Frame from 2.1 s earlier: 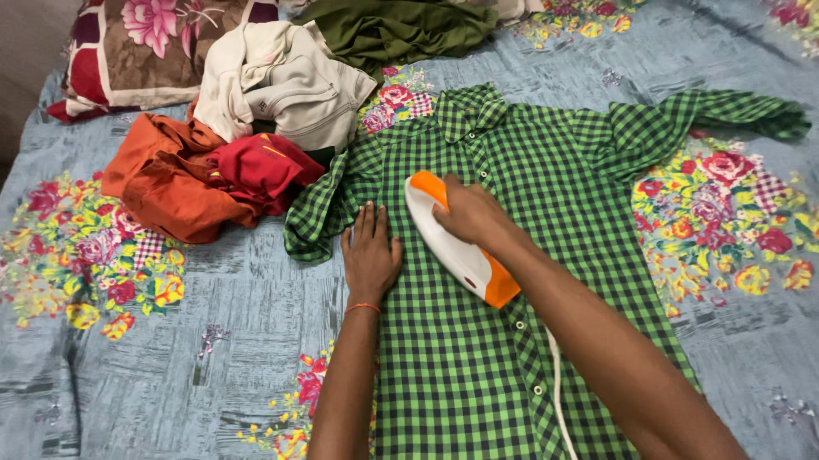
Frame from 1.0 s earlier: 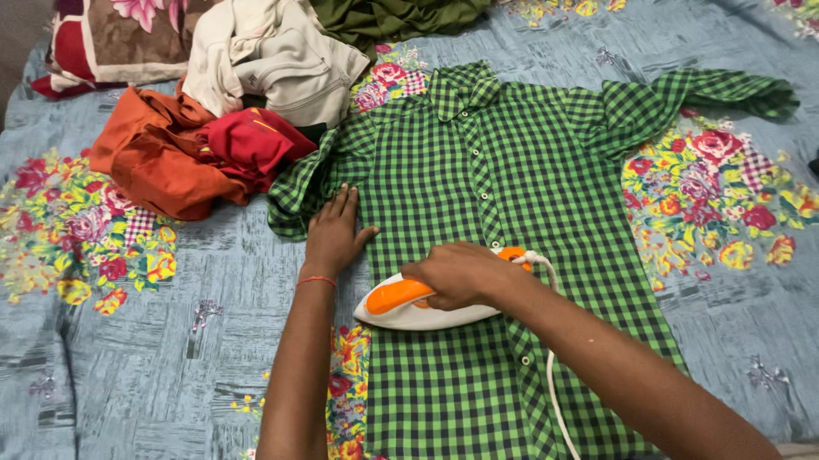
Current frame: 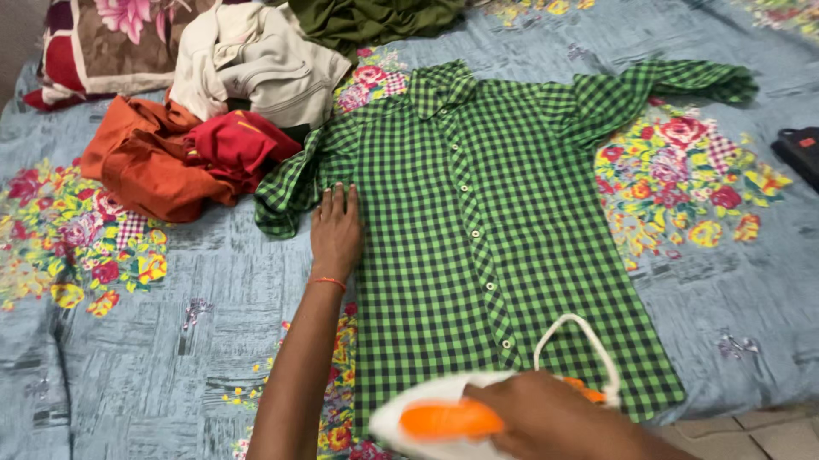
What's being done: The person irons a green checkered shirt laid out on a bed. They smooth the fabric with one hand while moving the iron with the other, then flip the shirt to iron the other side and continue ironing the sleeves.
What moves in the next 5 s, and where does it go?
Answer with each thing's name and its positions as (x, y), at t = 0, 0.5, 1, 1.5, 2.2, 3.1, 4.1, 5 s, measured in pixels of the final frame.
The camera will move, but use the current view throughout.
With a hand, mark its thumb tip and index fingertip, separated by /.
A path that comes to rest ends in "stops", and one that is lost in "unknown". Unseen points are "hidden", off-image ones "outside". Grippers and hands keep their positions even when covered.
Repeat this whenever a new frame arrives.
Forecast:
white and orange iron: (480, 417) (699, 186) (719, 196) (720, 190) (704, 211) stops
green checkered shirt: (484, 243) (484, 243) (484, 243) (484, 243) (481, 220) (460, 219) (478, 195) (462, 186)
orange garment: (143, 160) (143, 160) (143, 160) (143, 160) (143, 160) (143, 160) (140, 126) (150, 139)
left hand: (356, 216)/(350, 183) (551, 219)/(545, 197) (725, 232)/(741, 207) (670, 231)/(682, 209) (318, 197)/(297, 181) (23, 290)/outside (221, 152)/(200, 137) (192, 198)/(181, 202)
right hand: (496, 431)/(467, 397) (730, 211)/(746, 204) (739, 212)/(748, 207) (738, 236)/(805, 236) (400, 228)/(395, 203) (385, 204)/(382, 189) (299, 146)/(296, 133) (341, 126)/(341, 109)

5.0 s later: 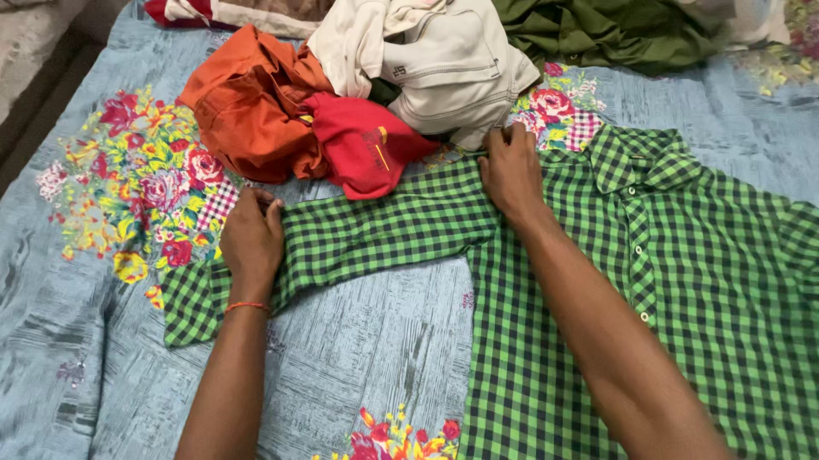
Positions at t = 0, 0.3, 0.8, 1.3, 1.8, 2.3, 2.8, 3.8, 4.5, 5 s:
white and orange iron: outside outside outside outside outside outside outside outside outside (635, 263)
green checkered shirt: (640, 313) (626, 308) (644, 318) (647, 322) (656, 343) (656, 343) (611, 306) (629, 349) stops
left hand: (279, 203)/(265, 202) (182, 254)/(124, 259) (177, 275)/(152, 280) (161, 243)/(131, 240) (358, 258)/(329, 215) (546, 215)/(538, 184) (583, 147)/(568, 128) outside outside (496, 246)/(495, 229)
right hand: (482, 159)/(491, 139) (454, 197)/(455, 168) (458, 208)/(452, 171) (456, 202)/(452, 169) (570, 219)/(571, 186) (665, 225)/(685, 193) (670, 222)/(692, 188) outside outside (679, 276)/(705, 243)

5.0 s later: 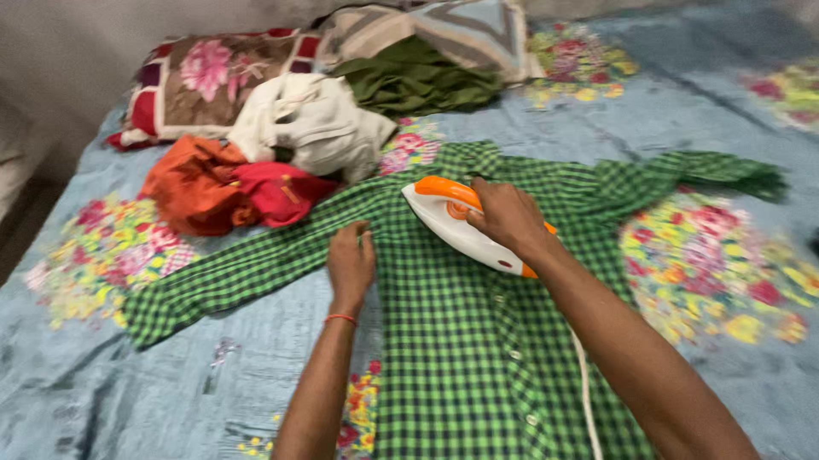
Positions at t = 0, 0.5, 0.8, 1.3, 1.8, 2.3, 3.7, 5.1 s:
white and orange iron: (473, 227) (409, 221) (392, 231) (359, 225) (313, 238) (302, 241) (407, 258) (426, 215)
green checkered shirt: (502, 300) (502, 300) (502, 300) (502, 300) (479, 264) (484, 276) stops
left hand: (367, 232)/(365, 222) (316, 245)/(290, 221) (317, 247)/(292, 224) (294, 251)/(276, 234) (120, 327)/(91, 346) (236, 283)/(214, 263) (343, 273)/(341, 250) (359, 221)/(340, 198)
right hand: (470, 216)/(478, 194) (393, 195)/(403, 176) (383, 217)/(373, 196) (333, 223)/(330, 198) (290, 229)/(287, 205) (288, 234)/(272, 214) (396, 241)/(400, 218) (416, 188)/(432, 176)

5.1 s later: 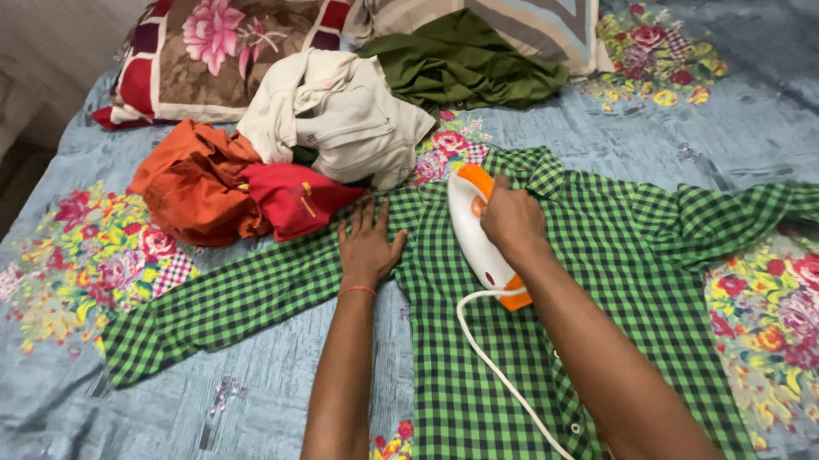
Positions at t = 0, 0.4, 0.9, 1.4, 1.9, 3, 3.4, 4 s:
white and orange iron: (486, 236) (496, 230) (647, 281) (693, 249) outside outside outside outside
green checkered shirt: (553, 313) (553, 313) (553, 313) (553, 313) (553, 313) (553, 313) (527, 282) (571, 276)
left hand: (404, 234)/(383, 203) (403, 236)/(381, 203) (478, 220)/(482, 186) (583, 250)/(576, 214) (773, 294)/(764, 275) (766, 252)/(765, 231) (738, 241)/(730, 223) (728, 193)/(718, 194)
right hand: (480, 205)/(500, 190) (483, 194)/(507, 179) (609, 233)/(641, 224) (667, 210)/(684, 201) outside outside outside outside

